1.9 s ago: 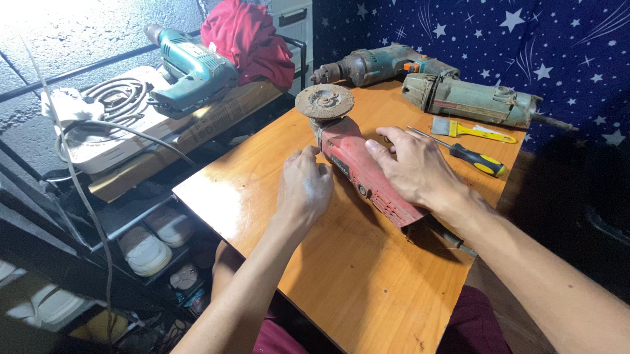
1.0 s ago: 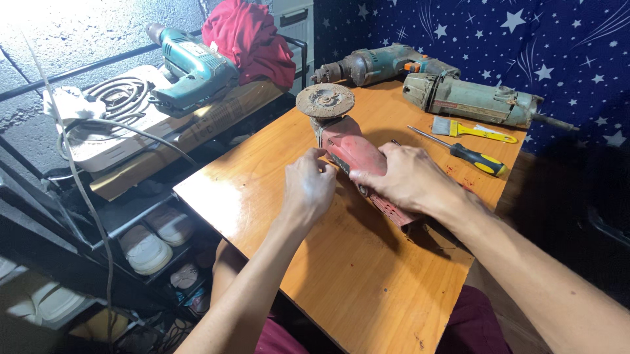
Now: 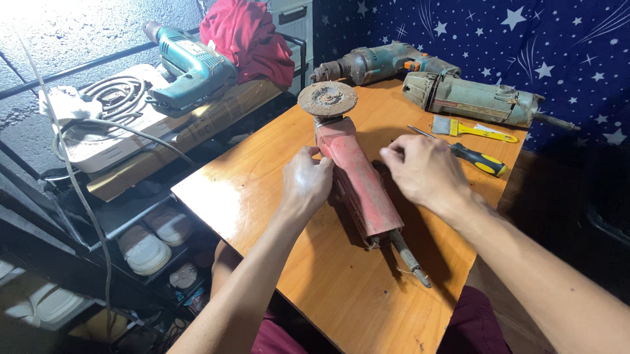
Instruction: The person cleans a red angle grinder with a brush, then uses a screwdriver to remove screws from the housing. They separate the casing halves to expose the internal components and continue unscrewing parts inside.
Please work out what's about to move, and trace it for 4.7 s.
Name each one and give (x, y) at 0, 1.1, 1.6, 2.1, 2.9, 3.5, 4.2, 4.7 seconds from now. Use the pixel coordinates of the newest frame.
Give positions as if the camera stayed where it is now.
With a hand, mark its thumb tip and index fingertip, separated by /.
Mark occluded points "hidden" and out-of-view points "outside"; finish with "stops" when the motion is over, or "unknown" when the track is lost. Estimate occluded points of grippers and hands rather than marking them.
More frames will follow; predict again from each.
red angle grinder: (356, 177) (357, 178) (358, 181) (358, 181) (355, 182) (353, 180) (329, 165) (310, 165)
red-handled screwdriver: hidden (402, 148) (393, 155) (393, 148) (393, 141) (384, 147) (394, 146) (384, 154)
left hand: (326, 157)/(316, 150) (355, 154)/(341, 173) (366, 159)/(333, 166) (377, 164)/(332, 159) (372, 160)/(315, 149) (364, 167)/(312, 140) (336, 148)/(328, 157) (310, 138)/(314, 152)
right hand: (385, 149)/(392, 155) (401, 144)/(407, 161) (384, 161)/(390, 153) (393, 150)/(393, 148) (386, 141)/(393, 143) (356, 164)/(391, 140) (390, 152)/(400, 142) (381, 163)/(394, 152)

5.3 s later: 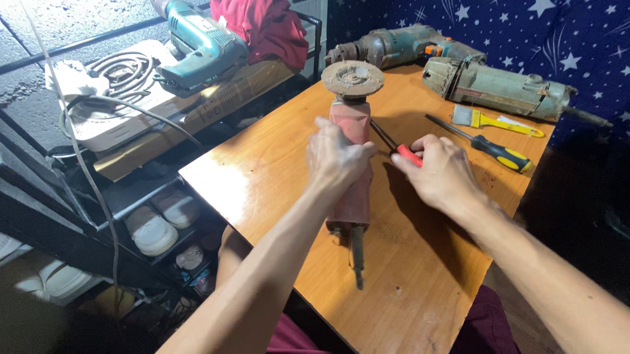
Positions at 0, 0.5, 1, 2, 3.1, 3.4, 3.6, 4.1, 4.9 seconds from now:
red-handled screwdriver: (405, 152) (379, 169) stops
yellow paintbrush: (493, 122) (493, 122) (476, 119) (466, 76) (437, 53) (434, 44) (422, 43) (402, 49) (385, 105)
left hand: (372, 145)/(327, 131) (365, 145)/(321, 133) (355, 137)/(323, 132) (355, 140)/(323, 133) (320, 147)/(323, 135) stops
right hand: (396, 157)/(418, 150) (430, 132)/(440, 130) (487, 122)/(486, 109) (470, 87)/(473, 82) (472, 24)/(462, 38) (474, 22)/(459, 34) (451, 22)/(439, 30) (435, 22)/(424, 30) (409, 70)/(400, 82)

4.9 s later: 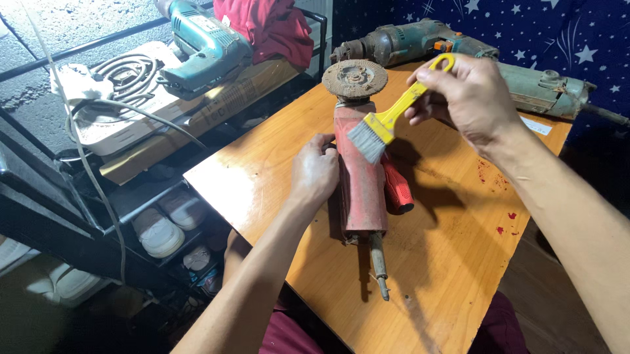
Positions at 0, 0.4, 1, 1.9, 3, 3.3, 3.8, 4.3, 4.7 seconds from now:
red angle grinder: (359, 167) (359, 165) (358, 165) (333, 150) (340, 155) (339, 153) (332, 148) stops
yellow paintbrush: (400, 108) (403, 101) (438, 91) (418, 74) (428, 84) (428, 86) (412, 109) (412, 100) (402, 107)
left hand: (329, 147)/(333, 133) (329, 148)/(334, 136) (341, 144)/(328, 140) (342, 134)/(342, 138) (348, 140)/(350, 143) (339, 133)/(349, 139) (324, 127)/(340, 135) (332, 122)/(344, 136) (329, 119)/(347, 129)
right hand: (424, 70)/(413, 83) (428, 61)/(417, 72) (468, 64)/(457, 73) (449, 51)/(431, 57) (471, 67)/(456, 79) (464, 65)/(447, 73) (454, 75)/(435, 88) (456, 76)/(435, 83) (442, 84)/(418, 92)

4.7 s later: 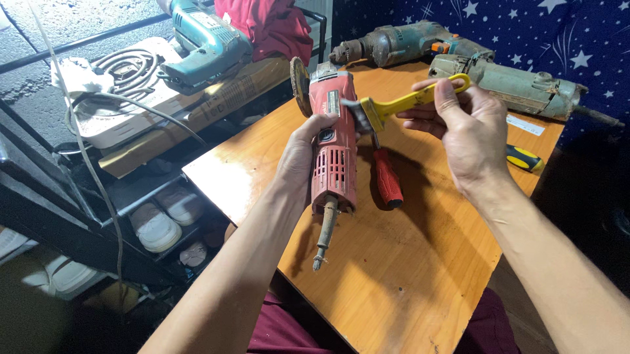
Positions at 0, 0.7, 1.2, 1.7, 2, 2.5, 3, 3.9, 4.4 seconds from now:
red angle grinder: (333, 138) (335, 137) (331, 134) (331, 125) (329, 122) (328, 127) (330, 128) (337, 130) (331, 135)
yellow paintbrush: (404, 102) (424, 89) (409, 128) (412, 119) (407, 138) (400, 128) (420, 135) (428, 137) (406, 146)
left hand: (331, 114)/(349, 125) (336, 118)/(348, 122) (330, 102)/(341, 112) (339, 97)/(338, 103) (340, 99)/(332, 106) (346, 106)/(325, 111) (328, 94)/(334, 107) (324, 89)/(347, 105) (324, 98)/(339, 111)
right hand: (444, 80)/(419, 88) (477, 61)/(445, 71) (458, 70)/(425, 108) (460, 68)/(435, 89) (436, 76)/(421, 106) (436, 75)/(416, 100) (461, 82)/(439, 107) (451, 138)/(447, 146) (420, 146)/(429, 151)

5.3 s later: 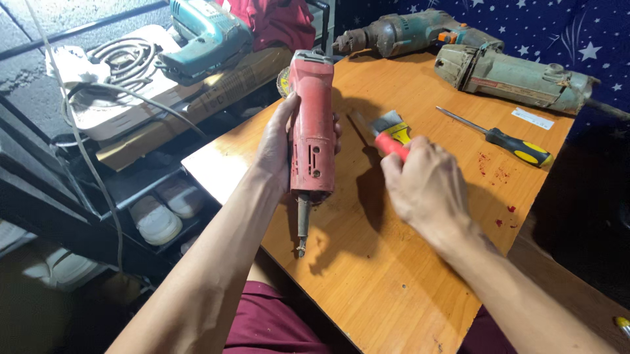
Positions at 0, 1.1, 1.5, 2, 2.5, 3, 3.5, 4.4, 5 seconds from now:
red angle grinder: (312, 126) (299, 118) (304, 117) (298, 113) stops
red-handled screwdriver: (388, 146) (364, 97) (359, 87) (365, 71) (362, 86) (378, 98) (385, 127) (389, 123) (395, 109)
left hand: (292, 92)/(324, 100) (285, 91)/(311, 100) (294, 94)/(317, 107) (285, 90)/(314, 93) (282, 89)/(315, 97) (289, 92)/(317, 101) (283, 94)/(316, 114) (289, 98)/(312, 115) (290, 100)/(299, 110)
right hand: (393, 155)/(411, 165) (382, 112)/(386, 111) (379, 104)/(389, 102) (378, 78)/(397, 81) (383, 69)/(401, 85) (396, 66)/(410, 87) (396, 77)/(412, 95) (417, 50)/(433, 96) (418, 48)/(438, 89)

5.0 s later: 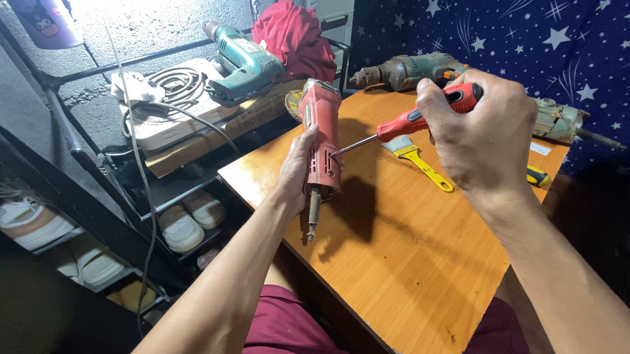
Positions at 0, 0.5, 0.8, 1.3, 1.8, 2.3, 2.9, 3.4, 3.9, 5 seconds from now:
red angle grinder: (322, 136) (323, 138) (324, 139) (324, 138) (325, 140) (325, 139) (325, 140) (324, 141) (325, 141) (335, 144)
red-handled screwdriver: (404, 125) (403, 114) (404, 116) (405, 123) (409, 126) (409, 116) (410, 119) (416, 122) (414, 125) (426, 145)
left hand: (313, 126)/(319, 136) (318, 129)/(321, 135) (317, 129)/(322, 135) (319, 130)/(320, 138) (321, 134)/(323, 140) (320, 132)/(322, 139) (322, 132)/(324, 139) (321, 132)/(323, 137) (324, 133)/(322, 139) (336, 140)/(329, 145)
right hand: (423, 86)/(441, 118) (415, 78)/(439, 100) (417, 80)/(431, 104) (418, 92)/(433, 122) (424, 102)/(433, 113) (422, 94)/(466, 82) (434, 94)/(452, 73) (436, 98)/(456, 91) (423, 100)/(456, 85) (447, 126)/(482, 103)

